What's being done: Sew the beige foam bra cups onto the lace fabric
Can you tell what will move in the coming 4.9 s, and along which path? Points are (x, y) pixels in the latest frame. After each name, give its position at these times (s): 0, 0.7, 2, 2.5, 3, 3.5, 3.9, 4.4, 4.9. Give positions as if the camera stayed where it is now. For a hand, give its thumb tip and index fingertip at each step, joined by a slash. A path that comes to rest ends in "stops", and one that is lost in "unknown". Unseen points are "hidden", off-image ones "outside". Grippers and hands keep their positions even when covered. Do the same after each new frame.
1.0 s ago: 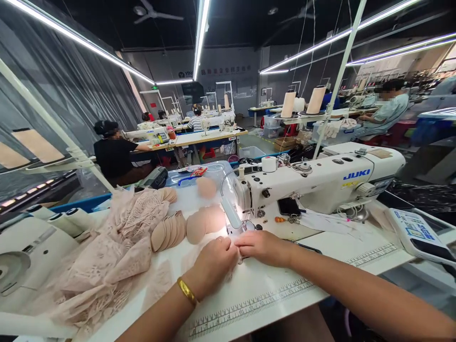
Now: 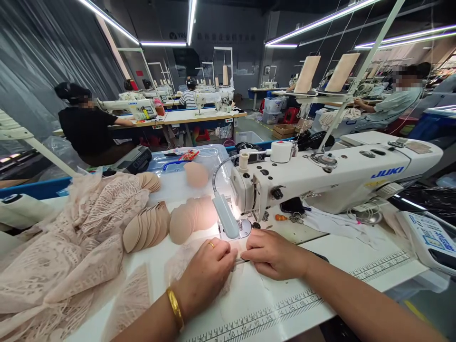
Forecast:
beige foam cup with lace attached: (194, 256) (237, 248) (223, 243) (225, 306) (225, 307) (229, 306) (231, 305) (248, 289) (249, 274)
left hand: (228, 259)/(234, 262) (235, 239)/(239, 242) (232, 272)/(241, 254) (204, 284)/(204, 261) (204, 274)/(211, 274) (212, 291)/(218, 277) (218, 286)/(225, 273) (232, 298)/(228, 300) (233, 279)/(230, 285)
right hand: (257, 256)/(247, 263) (252, 241)/(248, 246) (231, 252)/(232, 232) outside/(238, 273) (243, 332)/(244, 267) (250, 315)/(250, 262) (252, 337)/(252, 262) (244, 242)/(246, 252) (257, 235)/(252, 245)

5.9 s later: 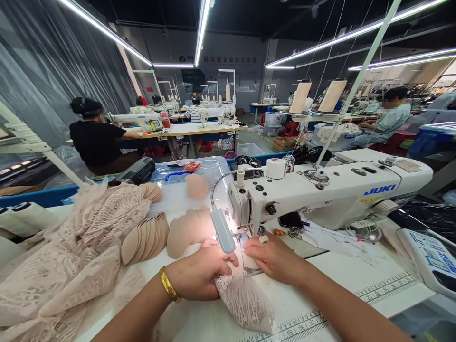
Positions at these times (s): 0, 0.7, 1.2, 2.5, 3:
beige foam cup with lace attached: (241, 290) (240, 278) (237, 270) (244, 254) (239, 256)
left hand: (228, 292)/(218, 293) (229, 271)/(226, 283) (221, 262)/(218, 276) (231, 254)/(236, 262) (228, 283)/(249, 269)
right hand: (259, 253)/(252, 263) (256, 269)/(252, 278) (258, 277)/(256, 286) (259, 244)/(253, 248) (253, 260)/(238, 257)

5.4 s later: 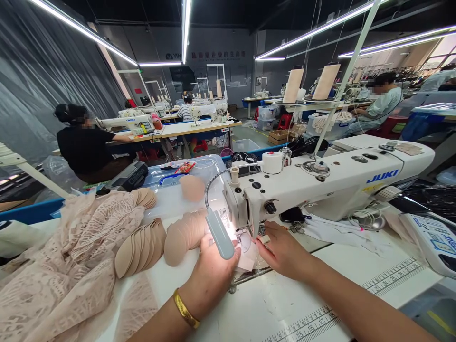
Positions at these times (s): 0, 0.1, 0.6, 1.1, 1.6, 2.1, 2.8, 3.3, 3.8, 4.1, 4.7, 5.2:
beige foam cup with lace attached: (242, 256) (242, 257) (237, 253) (189, 234) (183, 236) stops
beige lace fabric piece: (138, 304) (138, 304) (138, 304) (138, 304) (138, 304) outside outside outside outside outside (190, 275) (197, 255)
beige foam bra cup: hidden hidden hidden hidden hidden hidden hidden (123, 262) (192, 329) (190, 323) (191, 290) (235, 271)
left hand: (235, 256)/(243, 259) (236, 264)/(246, 266) (235, 266)/(242, 272) (231, 248)/(235, 251) outside/(201, 341) outside/(135, 340) (182, 332)/(188, 332) (165, 252)/(171, 235) (187, 301)/(182, 304) (185, 303)/(180, 308) (178, 298)/(182, 310) (217, 269)/(224, 280)
right hand: (262, 242)/(257, 247) (263, 250)/(257, 256) (264, 260)/(263, 268) (258, 253)/(258, 261) (255, 258)/(252, 265) (239, 304)/(232, 311) outside/(208, 333) (210, 289)/(216, 273) (218, 274)/(219, 265) (212, 290)/(216, 266) (226, 295)/(213, 301) (251, 262)/(241, 271)

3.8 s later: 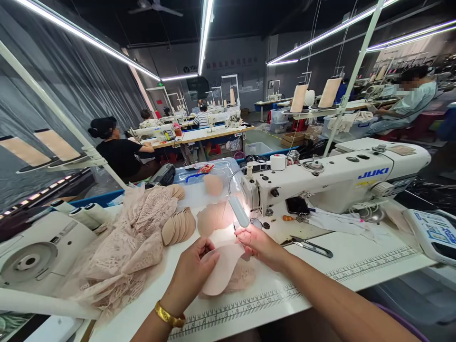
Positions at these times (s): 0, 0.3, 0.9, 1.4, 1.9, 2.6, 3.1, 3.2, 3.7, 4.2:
beige lace fabric piece: (239, 276) (239, 276) (219, 236) (220, 232) (217, 234) (217, 225) (217, 225) (218, 225) (214, 224) (223, 263)
beige foam bra cup: (222, 268) (220, 265) (221, 242) (249, 243) (250, 241) (252, 240) (252, 240) (253, 241) (248, 241) (229, 272)
left hand: (217, 253)/(213, 256) (216, 254)/(212, 257) (212, 248)/(215, 254) (235, 241)/(241, 249) (247, 239)/(249, 243) (248, 229)/(252, 230) (249, 229)/(252, 231) (248, 229)/(252, 231) (242, 223)/(245, 231) (225, 260)/(229, 253)
right hand: (238, 235)/(237, 235) (235, 244)/(235, 235) (244, 245)/(236, 246) (261, 237)/(254, 244) (265, 238)/(257, 244) (267, 231)/(256, 233) (268, 232)/(258, 235) (268, 232)/(261, 236) (261, 233)/(257, 237) (241, 274)/(238, 263)

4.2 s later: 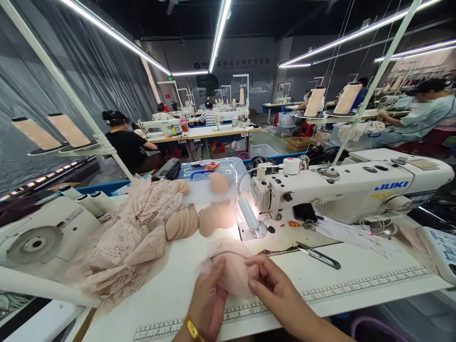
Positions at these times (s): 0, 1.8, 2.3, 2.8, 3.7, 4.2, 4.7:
beige lace fabric piece: (228, 263) (269, 286) (280, 273) (283, 271) (265, 255) (264, 254) (263, 246)
beige foam bra cup: (234, 274) (261, 260) (267, 254) (271, 254) (259, 245) (260, 245) (259, 240)
left hand: (231, 260)/(234, 253) (260, 288)/(259, 288) (266, 266)/(266, 267) (267, 272)/(269, 272) (249, 243)/(247, 249) (253, 242)/(253, 244) (252, 235)/(252, 239)
right hand: (247, 277)/(244, 265) (267, 244)/(262, 252) (273, 236)/(264, 243) unknown

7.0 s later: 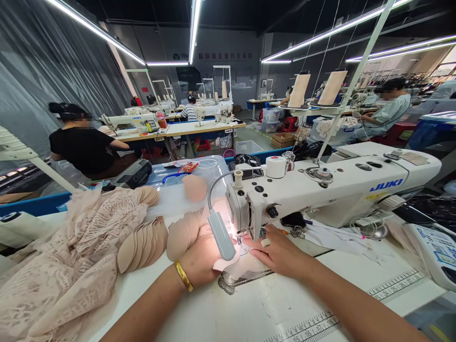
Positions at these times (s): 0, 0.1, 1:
right hand: (253, 249)/(253, 255) (254, 249)/(255, 258) (258, 244)/(262, 249)

